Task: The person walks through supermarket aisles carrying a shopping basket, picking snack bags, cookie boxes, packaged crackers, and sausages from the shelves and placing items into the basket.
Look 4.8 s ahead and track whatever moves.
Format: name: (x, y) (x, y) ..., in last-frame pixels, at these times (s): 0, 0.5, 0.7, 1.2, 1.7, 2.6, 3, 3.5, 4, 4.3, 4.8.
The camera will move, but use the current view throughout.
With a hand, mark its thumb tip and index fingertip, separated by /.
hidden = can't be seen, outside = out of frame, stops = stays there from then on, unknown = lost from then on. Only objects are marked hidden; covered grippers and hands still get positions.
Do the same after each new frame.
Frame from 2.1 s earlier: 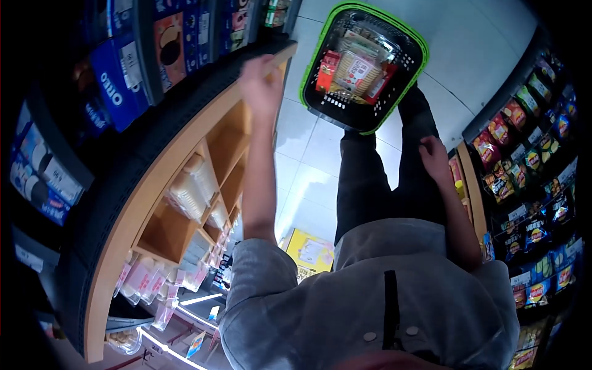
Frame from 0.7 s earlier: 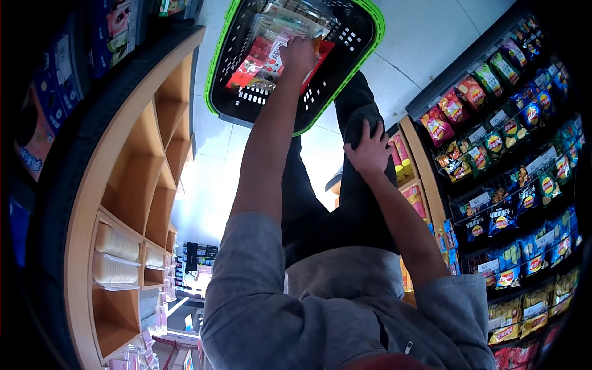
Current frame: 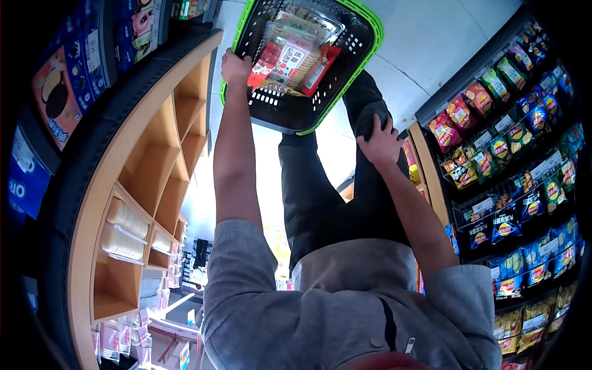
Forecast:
black shopping basket with green handle: (301, 61) (292, 76) (269, 174) (249, 258) (263, 232) (245, 255) (238, 254) (249, 266) (245, 264) (242, 259) (216, 253)
left hand: (246, 57)/(231, 51) (216, 90)/(213, 88) (195, 177)/(192, 177) (211, 247)/(209, 243) (262, 247)/(259, 242) (240, 264)/(239, 261) (263, 266)/(262, 264) (266, 272)/(266, 269) (262, 274)/(262, 272) (258, 271)/(258, 270) (242, 266)/(241, 265)
right hand: (365, 138)/(381, 116) (366, 142)/(381, 127) (372, 158)/(380, 146) (273, 259)/(281, 248) (322, 232)/(322, 226) (275, 247)/(275, 242) (275, 247)/(275, 244) (265, 267)/(265, 266) (272, 268)/(273, 269) (272, 266)/(273, 267) (248, 257)/(249, 258)

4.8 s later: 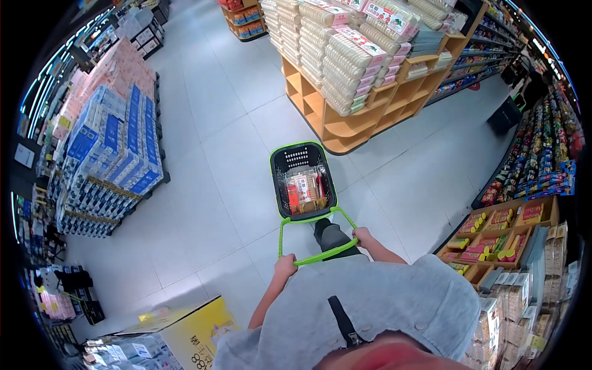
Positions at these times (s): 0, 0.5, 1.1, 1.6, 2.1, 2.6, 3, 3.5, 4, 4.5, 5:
black shopping basket with green handle: (303, 181) (292, 132) (273, 107) (279, 119) stops
clear cracker box with pink label: (304, 188) (304, 188) (304, 188) (282, 133) (282, 137) (280, 118) (277, 73) (326, 42) (373, 29) (359, 31) (366, 36)
clear cracker box with green label: hidden hidden (279, 120) (279, 120) (284, 138) (285, 132) (267, 101) (237, 91) (233, 62) (244, 13) outside
left hand: (293, 265)/(293, 261) (296, 191)/(292, 192) (250, 96)/(248, 98) (266, 105)/(267, 100) (278, 137)/(279, 136) (277, 131)/(277, 130) (261, 101)/(259, 96) (227, 85)/(225, 86) (212, 66)/(215, 69) (222, 14)/(230, 16) outside
right hand: (352, 235)/(353, 235) (341, 158)/(342, 160) (290, 121)/(290, 125) (287, 131)/(295, 125) (289, 140)/(298, 137) (290, 122)/(294, 115) (283, 78)/(290, 73) (333, 36)/(335, 44) (358, 42)/(358, 42) (353, 37)/(351, 38) (349, 52)/(349, 53)

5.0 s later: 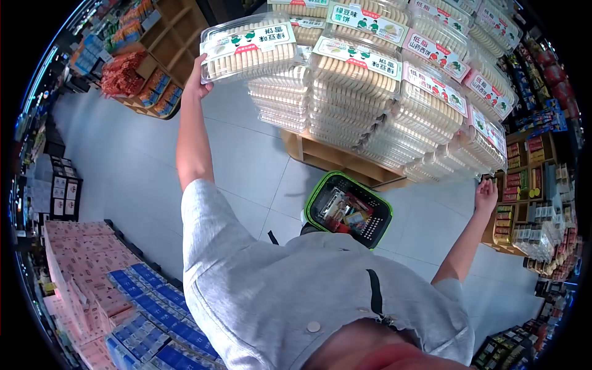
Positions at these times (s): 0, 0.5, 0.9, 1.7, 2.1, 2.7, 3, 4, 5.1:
clear cracker box with green label: (249, 48) (270, 42) (269, 44) (280, 42) (280, 45) (274, 7) (294, 0) stops
left hand: (205, 55)/(213, 64) (238, 37)/(234, 40) (256, 55)/(245, 43) (262, 55)/(257, 39) (248, 33)/(244, 42) outside outside (307, 117)/(314, 108) (359, 229)/(357, 230)
right hand: (495, 184)/(490, 180) (460, 284)/(457, 278) (423, 278)/(421, 273) (382, 260)/(379, 258) (372, 247)/(368, 245) (370, 243)/(367, 242) (365, 254)/(363, 254) (345, 263)/(342, 264) (373, 240)/(379, 243)

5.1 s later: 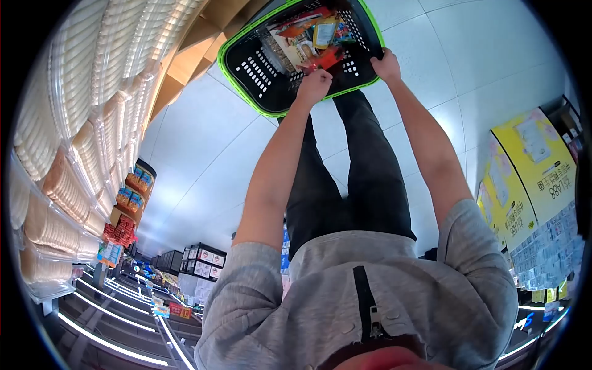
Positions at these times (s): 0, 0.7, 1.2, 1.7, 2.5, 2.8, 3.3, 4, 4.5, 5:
black shopping basket with green handle: (302, 54) (300, 57) (294, 61) (251, 127) (238, 225) (232, 221) (213, 232) (161, 223) (139, 225) (110, 198)
left hand: (329, 79)/(329, 78) (257, 104)/(236, 108) (252, 107)/(251, 109) (256, 167)/(262, 173) (297, 257)/(293, 252) (284, 264)/(282, 260) (265, 259)/(266, 257) (213, 249)/(214, 248) (181, 245)/(180, 242) (154, 232)/(153, 227)
right hand: (372, 57)/(386, 48) (369, 49)/(385, 44) (365, 58)/(390, 50) (315, 130)/(322, 123) (317, 227)/(322, 217) (307, 216)/(310, 213) (262, 227)/(266, 226) (224, 230)/(226, 224) (182, 240)/(183, 235) (162, 225)/(163, 219)

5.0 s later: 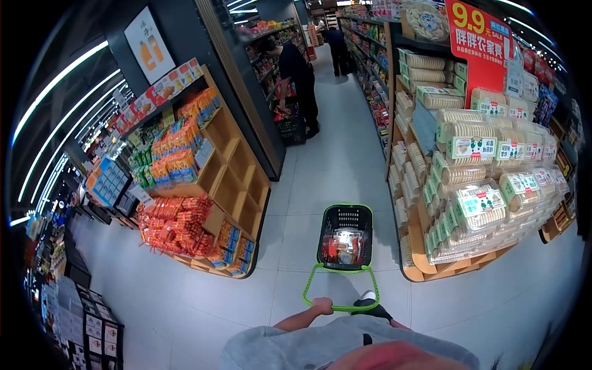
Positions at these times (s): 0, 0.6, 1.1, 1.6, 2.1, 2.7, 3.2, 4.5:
black shopping basket with green handle: (345, 238) (346, 195) (328, 170) (328, 153) (341, 134) (343, 121) (349, 119) (345, 107)
left hand: (329, 311)/(327, 308) (335, 255)/(334, 252) (329, 208)/(329, 208) (329, 190)/(329, 190) (333, 159)/(332, 160) (333, 137)/(331, 138) (330, 130)/(328, 130) (331, 126)/(330, 126)
right hand: (365, 317)/(368, 315) (368, 264)/(371, 262) (357, 221)/(362, 218) (357, 193)/(362, 189) (366, 164)/(370, 160) (367, 147)/(373, 142) (354, 130)/(363, 128) (355, 132)/(362, 135)

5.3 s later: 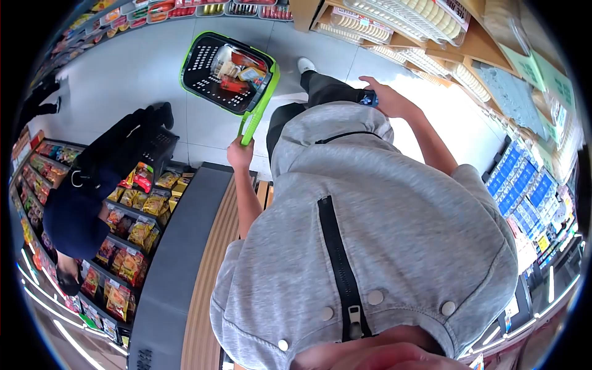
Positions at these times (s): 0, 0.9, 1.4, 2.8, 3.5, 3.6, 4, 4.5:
black shopping basket with green handle: (229, 74) (190, 75) (169, 83) (212, 62) (218, 61) stops
orange and blue snack bag: hidden hidden hidden (249, 70) (249, 70) (248, 70) (254, 74) (262, 82)
wrapped sausage with white end: hidden hidden hidden (208, 59) (235, 64) (237, 64) (228, 64) (245, 65)
left hand: (251, 139)/(246, 141) (217, 128)/(213, 129) (221, 117)/(218, 118) (191, 71)/(178, 65) (235, 71)/(233, 63) (236, 72)/(234, 64) (232, 68)/(227, 63) (247, 69)/(246, 63)
right hand: (369, 109)/(361, 80) (305, 120)/(306, 94) (283, 108)/(277, 98) (244, 64)/(247, 60) (253, 66)/(254, 61) (253, 66)/(256, 60) (254, 70)/(261, 69) (260, 80)/(264, 83)

